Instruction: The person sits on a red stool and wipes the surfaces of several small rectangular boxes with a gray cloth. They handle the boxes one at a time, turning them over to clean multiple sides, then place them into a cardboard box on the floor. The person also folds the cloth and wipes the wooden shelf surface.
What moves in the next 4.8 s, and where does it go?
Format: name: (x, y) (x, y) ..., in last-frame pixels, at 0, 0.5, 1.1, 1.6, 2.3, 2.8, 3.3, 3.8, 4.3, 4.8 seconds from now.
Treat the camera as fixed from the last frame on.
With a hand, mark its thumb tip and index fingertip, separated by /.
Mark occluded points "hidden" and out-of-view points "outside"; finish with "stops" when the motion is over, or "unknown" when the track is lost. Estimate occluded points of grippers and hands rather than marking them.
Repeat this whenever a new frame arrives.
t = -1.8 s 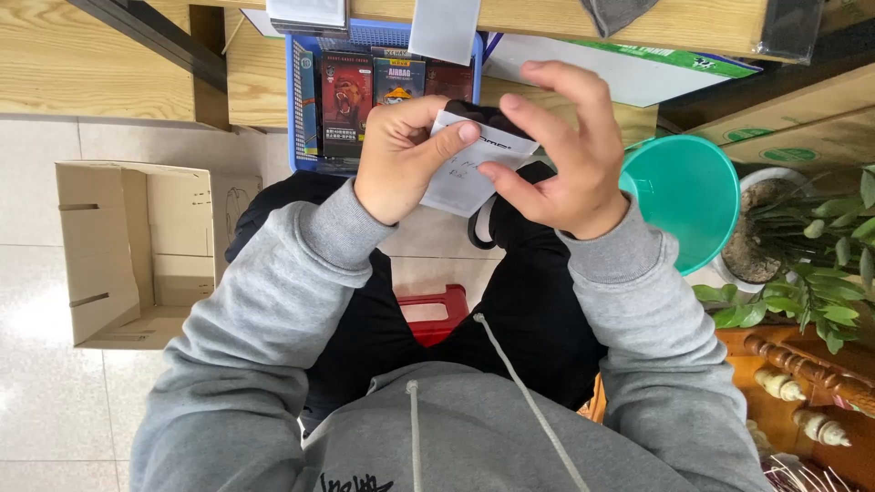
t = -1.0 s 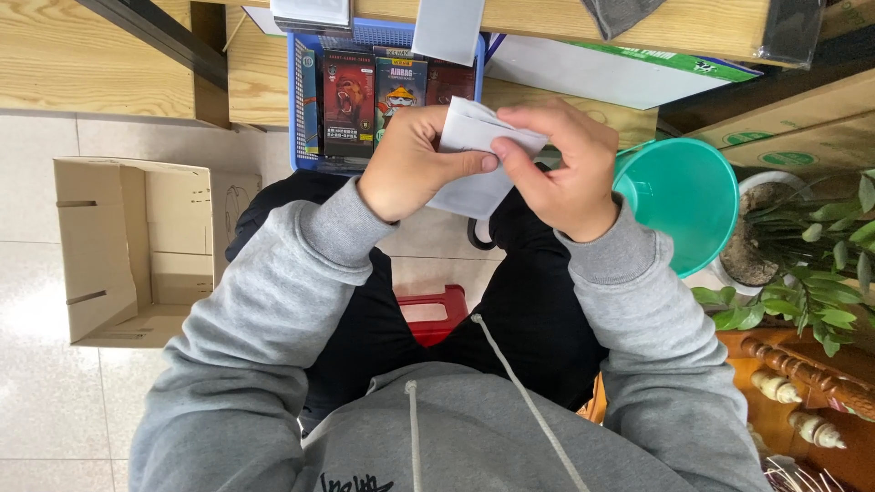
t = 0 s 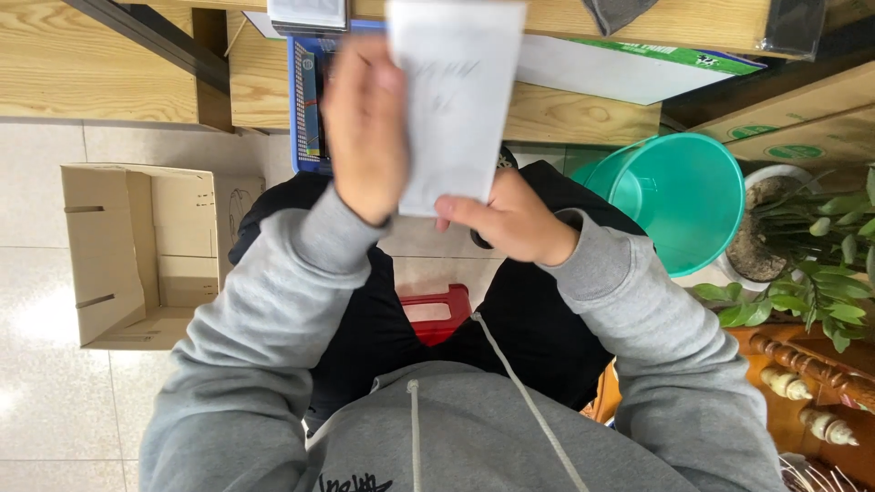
white sleeve with handwriting: (453, 107) (547, 131) (477, 155) (402, 108) outside outside outside outside stops
plain white sleeve: (447, 21) (447, 21) (447, 21) (447, 21) (447, 21) outside outside (481, 18) (501, 144) (508, 165)
left hand: (387, 67)/(401, 70) (504, 171)/(470, 157) (479, 134)/(480, 142) (341, 9)/(339, 67) outside outside outside (460, 32)/(461, 9) (458, 115)/(526, 83) (465, 120)/(528, 122)
right hand: (439, 205)/(442, 226) (581, 73)/(570, 110) (524, 73)/(536, 116) (432, 169)/(459, 194) (452, 103)/(465, 116) (447, 36)/(454, 51) (468, 54)/(480, 69) (486, 118)/(483, 114) (455, 204)/(453, 216) (445, 204)/(461, 225)

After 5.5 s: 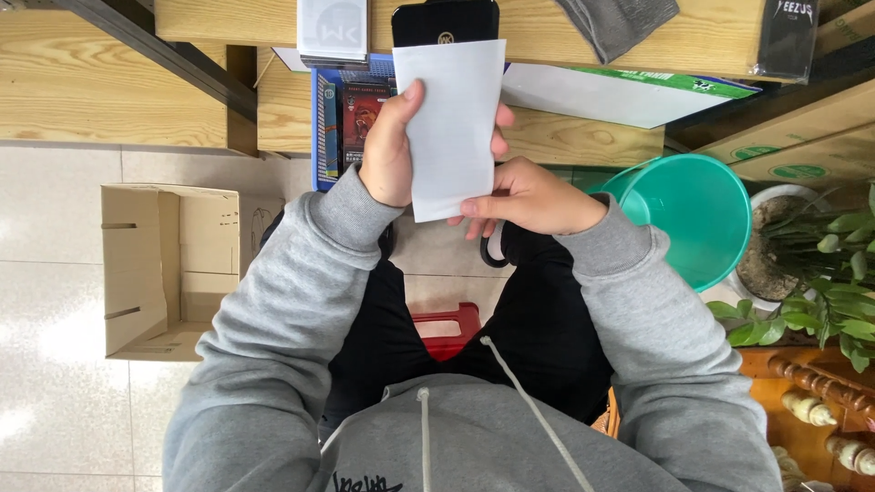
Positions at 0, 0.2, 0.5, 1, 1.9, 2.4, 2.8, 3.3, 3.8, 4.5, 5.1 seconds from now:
plain white sleeve: (450, 130) (447, 128) (499, 196) (512, 228) (485, 274) (466, 270) (462, 266) (461, 262) (435, 253) (450, 260) (425, 249)
black screen protector with winged logo: (446, 30) (442, 28) (523, 105) (564, 108) (485, 181) (472, 178) (468, 173) (466, 173) (443, 156) (461, 168) (440, 146)
left hand: (416, 83)/(499, 88) (412, 83)/(496, 91) (484, 154)/(556, 169) (502, 194)/(567, 216) (441, 113)/(539, 163) (423, 113)/(523, 155) (419, 112)/(502, 83) (424, 107)/(494, 88) (390, 86)/(468, 59) (416, 98)/(487, 83) (387, 78)/(470, 59)
right hand: (462, 209)/(449, 215) (511, 166)/(499, 158) (586, 124)/(496, 74) (647, 74)/(563, 37) (544, 99)/(482, 83) (549, 102)/(491, 78) (535, 172)/(522, 80) (507, 198)/(478, 104) (470, 266)/(423, 185) (491, 186)/(475, 87) (448, 297)/(399, 222)

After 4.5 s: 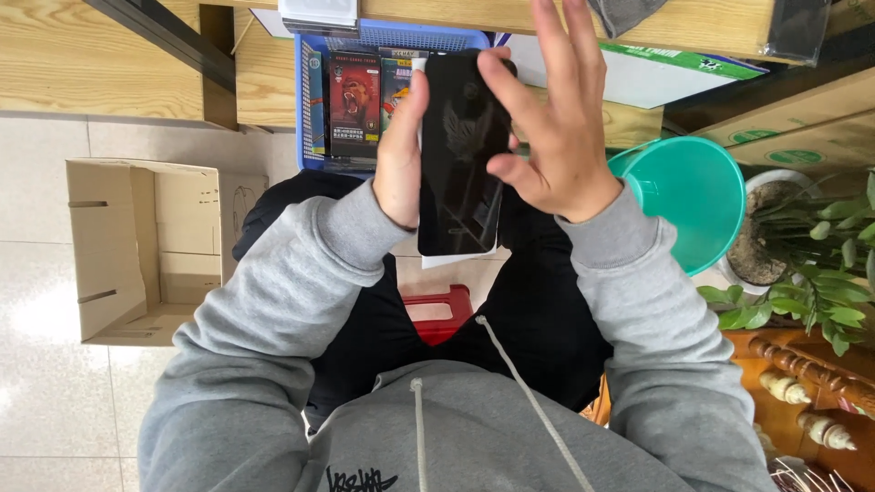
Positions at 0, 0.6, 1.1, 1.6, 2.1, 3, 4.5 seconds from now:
plain white sleeve: (455, 258) (429, 244) (438, 263) (448, 272) (449, 258) (475, 220) (432, 185)
black screen protector with winged logo: (463, 153) (441, 127) (454, 157) (478, 179) (471, 156) (444, 149) (398, 89)
left hand: (416, 72)/(495, 57) (383, 48)/(476, 29) (418, 68)/(512, 72) (453, 94)/(528, 148) (420, 73)/(515, 67) (413, 57)/(477, 88) (316, 21)/(405, 10)
right hand: (497, 173)/(481, 62) (447, 292)/(395, 210) (473, 257)/(418, 177) (524, 181)/(487, 67) (536, 164)/(524, 39) (507, 238)/(475, 120) (446, 266)/(412, 185)

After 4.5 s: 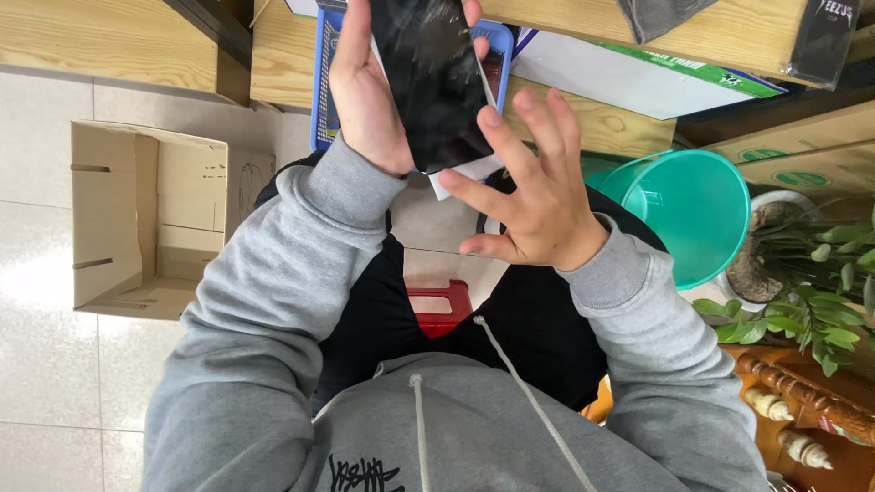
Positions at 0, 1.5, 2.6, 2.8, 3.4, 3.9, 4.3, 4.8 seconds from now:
plain white sleeve: (458, 175) (435, 142) (472, 178) (474, 187) (508, 120) (498, 114) (479, 120) (455, 101)
black screen protector with winged logo: (433, 75) (464, 88) (502, 144) (509, 147) (529, 130) (535, 115) (575, 116) (567, 140)
left hand: outside (427, 12)/outside (511, 92)/(524, 25) (513, 108)/(534, 38) (559, 162)/(537, 48) (536, 119)/(519, 24) (477, 85)/(505, 3) (439, 58)/outside
right hand: (468, 257)/(441, 173) (503, 270)/(483, 182) (533, 222)/(496, 133) (549, 207)/(509, 120) (597, 138)/(564, 50) (582, 98)/(519, 45) (659, 63)/(551, 52) (652, 78)/(563, 38)

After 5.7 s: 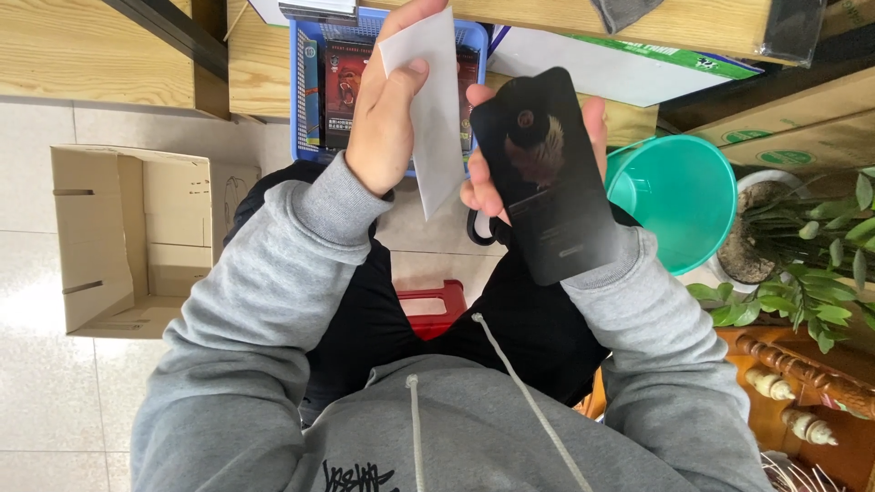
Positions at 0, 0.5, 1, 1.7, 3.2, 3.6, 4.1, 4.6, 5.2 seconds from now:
plain white sleeve: (431, 109) (432, 113) (438, 116) (441, 119) (442, 111) (467, 96) (488, 102) (484, 105) (486, 109)
black screen protector with winged logo: (544, 175) (526, 181) (532, 167) (504, 167) (606, 97) (621, 105) (572, 145) (557, 149) (624, 74)
left hand: (420, 69)/(443, 10) (419, 66)/(445, 11) (428, 68)/(454, 16) (431, 69)/(460, 21) (420, 71)/(448, 21) (460, 82)/(456, 73) (454, 107)/(472, 110) (453, 110)/(470, 111) (468, 117)/(478, 121)
right hand: (597, 103)/(474, 94) (591, 158)/(492, 88) (600, 139)/(512, 71) (481, 225)/(521, 111) (696, 71)/(619, 14) (722, 79)/(648, 4) (618, 170)/(628, 32) (591, 148)/(585, 40) (702, 71)/(726, 9)

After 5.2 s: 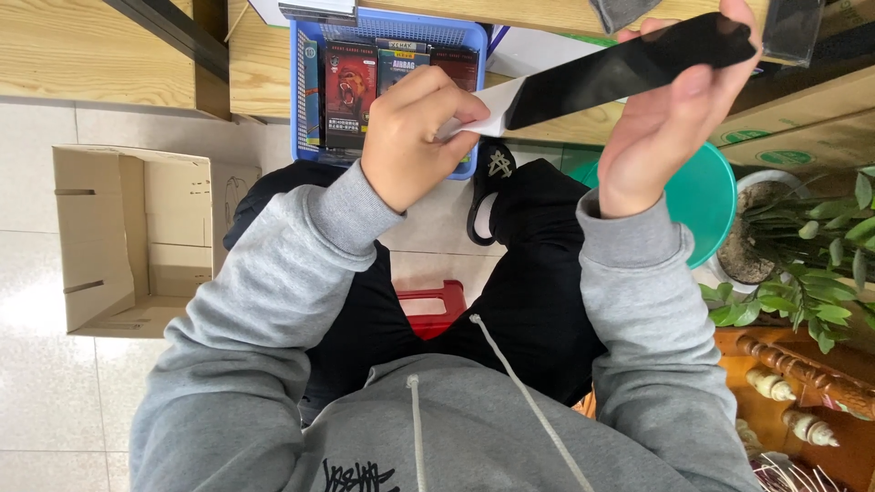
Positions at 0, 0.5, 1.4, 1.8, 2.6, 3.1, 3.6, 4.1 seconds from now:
plain white sleeve: (485, 109) (463, 120) (433, 120) (481, 111) (474, 164) (422, 95) outside outside
black screen protector with winged logo: (622, 74) (531, 79) hidden hidden hidden hidden hidden hidden
left hand: (467, 117)/(478, 121) (489, 107)/(479, 109) (381, 1)/(384, 35) (455, 75)/(460, 94) (495, 104)/(488, 127) (376, 7)/(388, 36) (439, 58)/outside outside
right hand: (698, 71)/(722, 9) (587, 95)/(609, 19) (421, 194)/(418, 200) (444, 166)/(440, 125) (502, 102)/(493, 132) (428, 167)/(424, 177) (415, 166)/(429, 170) (424, 199)/(426, 181)

